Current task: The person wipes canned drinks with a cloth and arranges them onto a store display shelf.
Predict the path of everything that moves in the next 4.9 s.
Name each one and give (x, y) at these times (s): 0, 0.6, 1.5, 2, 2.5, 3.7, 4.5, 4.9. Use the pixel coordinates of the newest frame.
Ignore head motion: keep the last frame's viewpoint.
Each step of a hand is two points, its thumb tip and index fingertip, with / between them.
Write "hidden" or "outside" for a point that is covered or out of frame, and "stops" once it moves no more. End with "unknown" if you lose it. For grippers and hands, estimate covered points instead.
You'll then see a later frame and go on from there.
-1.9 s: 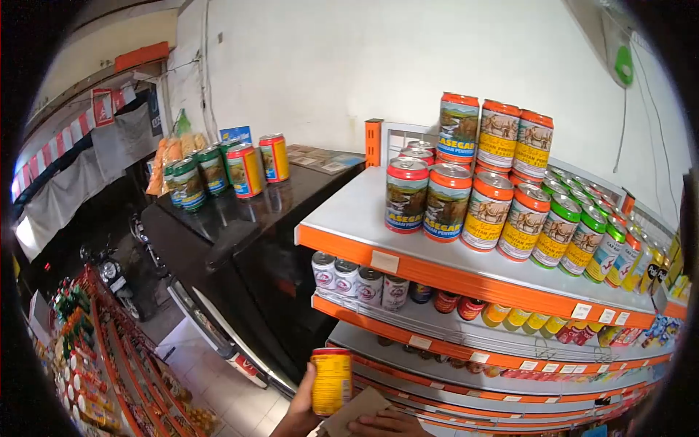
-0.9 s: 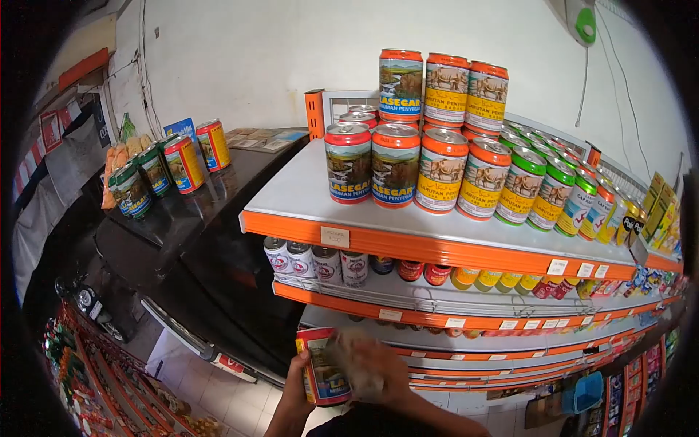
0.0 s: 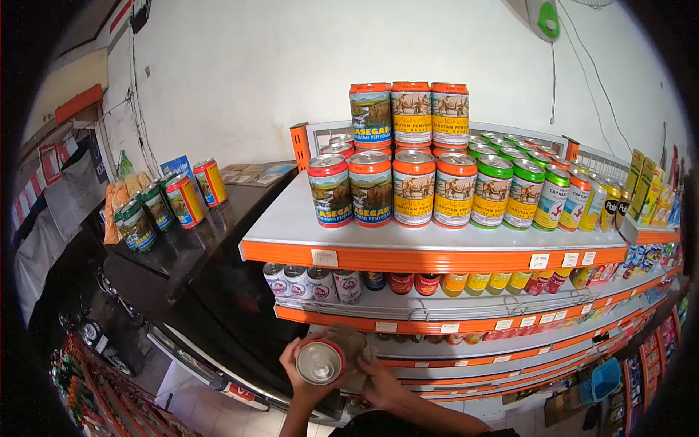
red-rimmed yellow Lasegar can: (321, 362) (330, 339) (306, 316) (311, 338) (323, 377) (300, 386) (243, 236) (269, 188)
beige cleaning cloth: (354, 355) (393, 329) (388, 337) (372, 372) (365, 389) (339, 364) (381, 346) (407, 363)
left hand: (351, 372)/(299, 339) (351, 356)/(319, 316) (291, 304)/(309, 294) (285, 318)/(323, 310) (295, 356)/(337, 353) (291, 386)/(307, 365) (233, 216)/(268, 212) (281, 179)/(274, 168)
right hand: (358, 360)/(349, 351) (412, 350)/(399, 330) (392, 348)/(390, 327) (390, 398)/(369, 387) (375, 409)/(360, 400) (346, 399)/(343, 371) (399, 359)/(389, 340) (419, 374)/(416, 355)

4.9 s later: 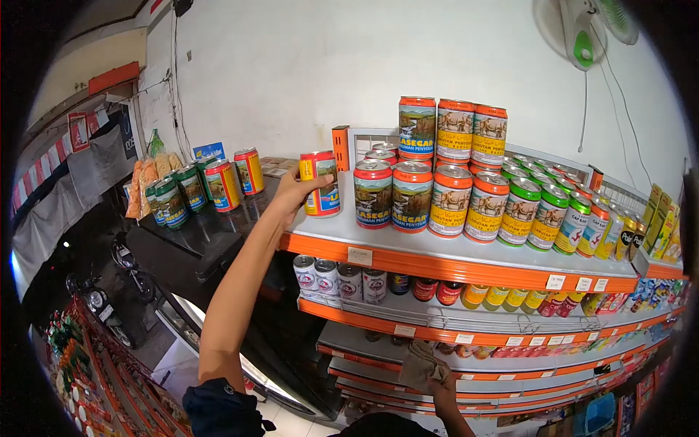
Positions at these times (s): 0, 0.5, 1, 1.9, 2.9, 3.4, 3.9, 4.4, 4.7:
red-rimmed yellow Lasegar can: (320, 184) (329, 180) (332, 170) (387, 141) (381, 142) (385, 142) (389, 142) (389, 142) hidden
beige cleaning cloth: (421, 367) (425, 366) (418, 367) (430, 372) (431, 369) (424, 369) (406, 375) (394, 378) (396, 375)
left hand: (328, 177)/(320, 165) (339, 188)/(328, 159) (336, 178)/(330, 154) (387, 159)/(389, 143) (378, 177)/(387, 141) (376, 176)/(387, 146) (264, 133)/(259, 106) (234, 188)/(220, 143) (228, 197)/(220, 161)
right hand: (430, 378)/(430, 360) (431, 375)/(434, 360) (425, 375)/(427, 360) (435, 380)/(440, 367) (437, 375)/(441, 366) (431, 378)/(435, 367) (411, 381)/(414, 368) (405, 387)/(406, 374) (404, 386)/(402, 372)

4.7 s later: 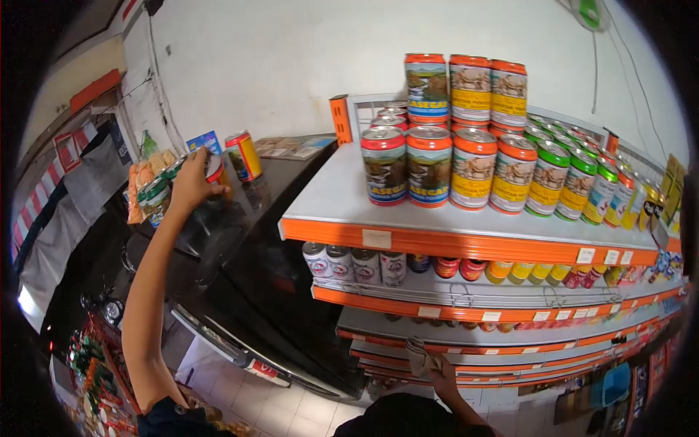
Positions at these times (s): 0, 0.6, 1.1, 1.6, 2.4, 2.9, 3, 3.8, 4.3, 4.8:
red-rimmed yellow Lasegar can: (215, 178) (299, 309) (384, 361) (423, 352) (393, 360) (414, 334) (413, 350) (437, 338) (398, 350) (390, 338)
beige cleaning cloth: (422, 359) (402, 346) (415, 344) (457, 347) (417, 340) (450, 341) (448, 352) (463, 331) (427, 341) (412, 367)
left hand: (221, 189)/(207, 151) (318, 328)/(223, 287) (396, 369)/(366, 338) (430, 363)/(396, 326) (409, 372)/(388, 334) (431, 351)/(409, 309) (433, 357)/(423, 315) (408, 308)/(448, 308) (377, 329)/(399, 326) (368, 324)/(389, 327)
right hand: (431, 370)/(427, 355) (418, 360)/(411, 346) (417, 366)/(416, 347) (443, 375)/(460, 349) (420, 359)/(415, 340) (452, 359)/(453, 335) (454, 370)/(454, 347) (459, 353)/(462, 336) (419, 370)/(424, 344) (418, 389)/(411, 375)

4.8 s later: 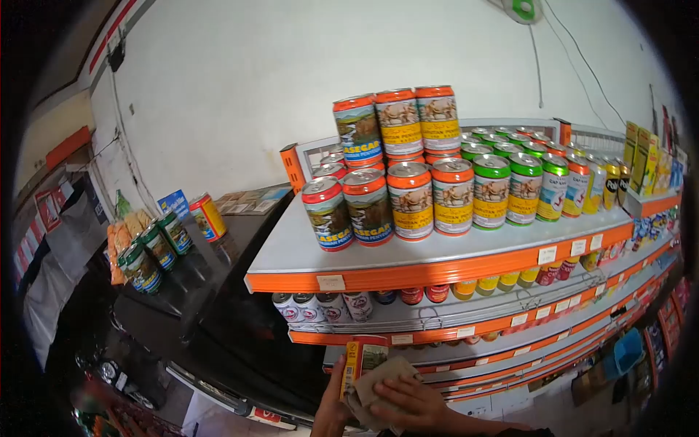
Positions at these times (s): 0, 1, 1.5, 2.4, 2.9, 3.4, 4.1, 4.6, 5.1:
red-rimmed yellow Lasegar can: (364, 369) (398, 365) (360, 383) (365, 386) (409, 369) (405, 368) (377, 407) (379, 403) (401, 401)
beige cleaning cloth: (380, 393) (407, 399) (378, 404) (383, 404) (419, 389) (427, 394) (383, 376) (406, 387) (435, 390)
left hand: (338, 360)/(362, 359) (388, 349)/(413, 356) (339, 374)/(363, 370) (330, 377)/(366, 373) (382, 356)/(412, 361) (374, 351)/(404, 353) (341, 391)/(359, 376) (353, 386)/(377, 374) (375, 384)/(388, 375)
right hand: (392, 412)/(380, 400) (417, 419)/(398, 412) (391, 423)/(373, 416) (397, 434)/(378, 430) (423, 413)/(413, 406) (426, 418)/(423, 405) (391, 404)/(379, 391) (411, 415)/(402, 404) (429, 404)/(435, 389)

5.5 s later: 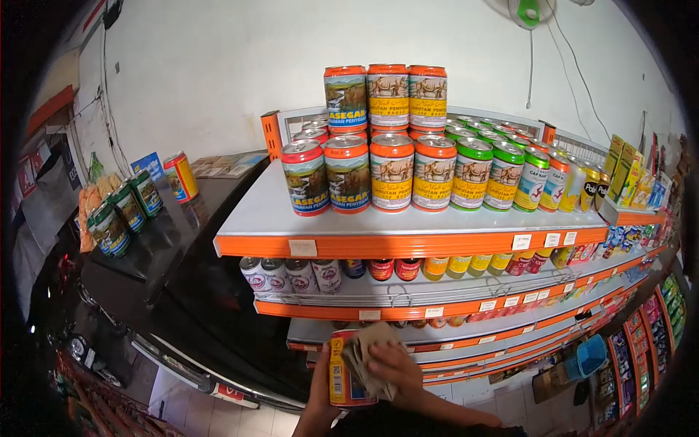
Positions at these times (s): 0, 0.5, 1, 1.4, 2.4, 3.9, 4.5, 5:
red-rimmed yellow Lasegar can: (349, 369) (329, 374) (340, 380) (341, 365) (335, 352) (353, 353) (358, 328) (320, 342)
beige cleaning cloth: (371, 358) (347, 362) (359, 363) (369, 364) (354, 377) (380, 373) (389, 323) (343, 350)
left hand: (318, 346)/(352, 341) (304, 359)/(328, 352) (319, 362)/(338, 357) (332, 348)/(354, 346) (328, 353)/(338, 342) (340, 365)/(337, 344) (331, 320)/(361, 311) (294, 330)/(322, 320)
right hand: (370, 383)/(369, 363) (350, 390)/(342, 376) (362, 389)/(356, 379) (370, 399)/(356, 395) (361, 398)/(348, 388) (376, 402)/(374, 390) (387, 345)/(390, 320) (351, 372)/(339, 361)

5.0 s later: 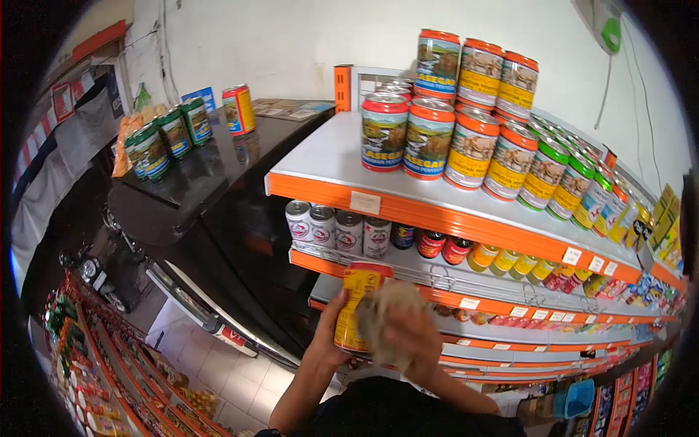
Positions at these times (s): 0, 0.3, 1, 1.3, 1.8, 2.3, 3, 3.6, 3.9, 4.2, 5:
red-rimmed yellow Lasegar can: (359, 307) (351, 301) (375, 285) (396, 301) (401, 301) (384, 308) (364, 333) (385, 317) (391, 328) (389, 328) (339, 323)
beige cleaning cloth: (388, 321) (383, 298) (392, 327) (435, 289) (432, 327) (411, 345) (422, 324) (419, 353) (421, 338) (421, 315) (373, 320)
left hand: (336, 288)/(366, 285) (326, 288)/(354, 288) (341, 279)/(381, 284) (373, 290)/(397, 293) (375, 275)/(407, 281) (372, 299)/(378, 277) (371, 348)/(335, 304) (364, 299)/(375, 289) (374, 292)/(401, 301) (365, 295)/(392, 302) (317, 309)/(343, 301)
right hand: (388, 347)/(381, 333) (378, 328)/(375, 307) (403, 356)/(388, 347) (433, 319)/(434, 289) (429, 354)/(426, 342) (404, 378)/(410, 367) (398, 353)/(421, 317) (421, 381)/(425, 368) (412, 369)/(420, 348) (415, 344)/(420, 321) (377, 347)/(363, 323)

